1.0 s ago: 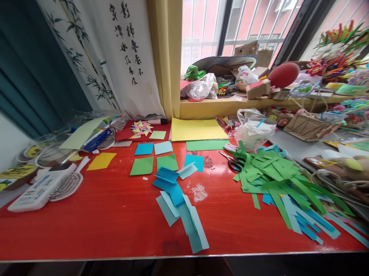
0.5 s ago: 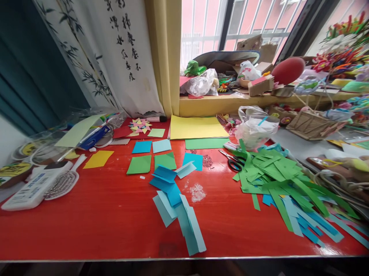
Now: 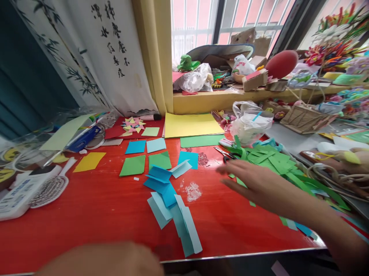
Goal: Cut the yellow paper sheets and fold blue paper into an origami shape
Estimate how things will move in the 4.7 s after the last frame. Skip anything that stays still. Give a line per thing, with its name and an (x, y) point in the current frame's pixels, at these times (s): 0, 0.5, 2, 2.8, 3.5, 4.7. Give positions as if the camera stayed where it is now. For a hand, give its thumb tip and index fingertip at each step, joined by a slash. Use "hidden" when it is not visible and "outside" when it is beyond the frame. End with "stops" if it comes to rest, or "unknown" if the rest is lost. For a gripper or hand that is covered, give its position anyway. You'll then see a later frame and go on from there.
blue paper square: (189, 159) (189, 159) (204, 147) (199, 156) (202, 156) (202, 155)
left hand: outside (185, 155)/(184, 151) (195, 154)/(195, 156) (200, 151)/(199, 144) (198, 152)/(203, 147) (197, 153)/(198, 147)
right hand: (222, 184)/(214, 180) (195, 163)/(197, 152) (204, 149)/(204, 155) (200, 155)/(198, 159) (202, 153)/(199, 154) (200, 154)/(200, 156)

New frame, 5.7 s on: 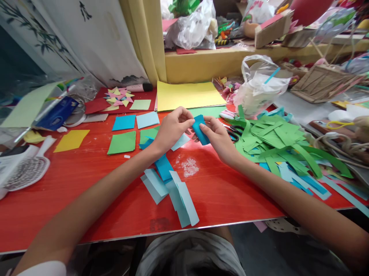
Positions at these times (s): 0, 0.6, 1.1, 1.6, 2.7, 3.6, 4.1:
blue paper square: (201, 130) (200, 131) (201, 132) (193, 148) (190, 146) (192, 163) (189, 169)
left hand: (195, 121)/(193, 120) (192, 122)/(193, 118) (192, 123)/(194, 118) (192, 132)/(188, 134) (190, 139)/(185, 141) (193, 139)/(187, 146) (188, 147)/(194, 150)
right hand: (200, 123)/(198, 121) (199, 124)/(198, 127) (199, 124)/(198, 127) (189, 139)/(189, 142) (191, 138)/(195, 142) (185, 150)/(194, 153) (183, 155)/(189, 159)

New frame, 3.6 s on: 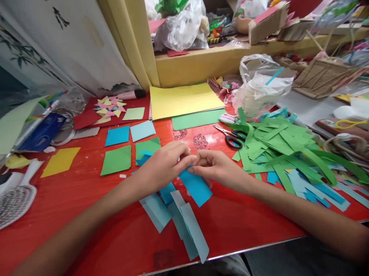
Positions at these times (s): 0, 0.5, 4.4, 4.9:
blue paper square: (195, 185) (193, 193) hidden hidden
folded blue paper: (145, 159) (145, 159) (183, 141) (173, 138)
left hand: (193, 157)/(187, 164) (189, 166)/(196, 168) unknown
right hand: (186, 171)/(196, 172) (184, 175)/(191, 178) (199, 131)/(197, 129) (230, 212)/(217, 197)

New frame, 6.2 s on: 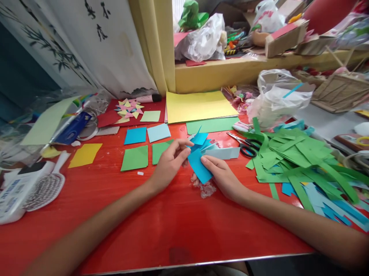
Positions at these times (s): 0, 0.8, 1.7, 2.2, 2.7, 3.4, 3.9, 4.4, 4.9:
left hand: (190, 150)/(193, 148) (196, 162)/(192, 164) (200, 171)/(196, 162) (204, 179)/(201, 162) (195, 165)/(198, 169) (193, 163)/(195, 159) (191, 163)/(194, 162) (195, 174)/(201, 172) (194, 174)/(200, 170)
right hand: (199, 157)/(195, 168) (204, 160)/(197, 151) (193, 167)/(191, 150) (192, 173)/(191, 151) (203, 165)/(193, 149) (199, 159)/(190, 159) (200, 157)/(198, 165) (199, 158)/(195, 163) (200, 162)/(203, 165)

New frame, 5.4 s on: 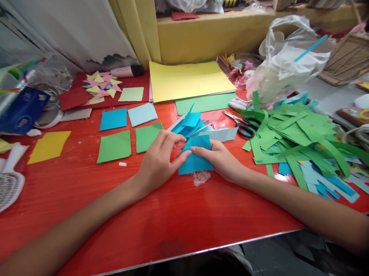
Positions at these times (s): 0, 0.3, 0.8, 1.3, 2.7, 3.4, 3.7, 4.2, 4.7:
blue paper square: (196, 156) (194, 155) (191, 163) (196, 150) (194, 158) (195, 159) (194, 159) (193, 160) (192, 153)
left hand: (187, 151)/(185, 143) (185, 150)/(185, 141) (187, 148)/(184, 154) (185, 148)/(181, 154) (184, 145)/(180, 156) (185, 143)/(183, 153) (187, 146)/(184, 148) (186, 141)/(184, 151) (181, 137)/(179, 145)
right hand: (190, 147)/(189, 150) (189, 147)/(188, 150) (185, 158)/(181, 136) (191, 144)/(191, 141) (195, 144)/(186, 138) (198, 146)/(186, 146) (198, 147)/(185, 148) (195, 147)/(183, 154) (201, 139)/(198, 122)

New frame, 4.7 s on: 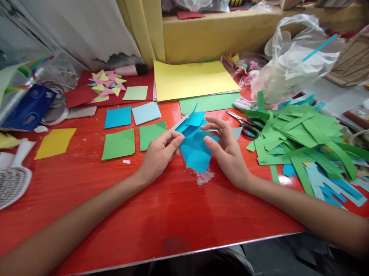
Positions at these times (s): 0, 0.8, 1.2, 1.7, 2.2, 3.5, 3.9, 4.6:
blue paper square: (196, 152) (200, 129) (196, 129) (191, 135) (191, 136) (178, 159) (200, 151) (197, 157)
left hand: (185, 136)/(183, 143) (188, 144)/(182, 122) (192, 149)/(192, 144) (190, 143)/(183, 146) (191, 146)/(184, 146) (183, 137)/(178, 120) (191, 145)/(188, 143) (193, 145)/(189, 148)
right hand: (205, 138)/(203, 121) (197, 139)/(199, 148) (196, 140)/(200, 148) (191, 147)/(198, 153) (189, 148)/(196, 153) (190, 164)/(195, 168) (200, 136)/(202, 140) (196, 140)/(193, 141)

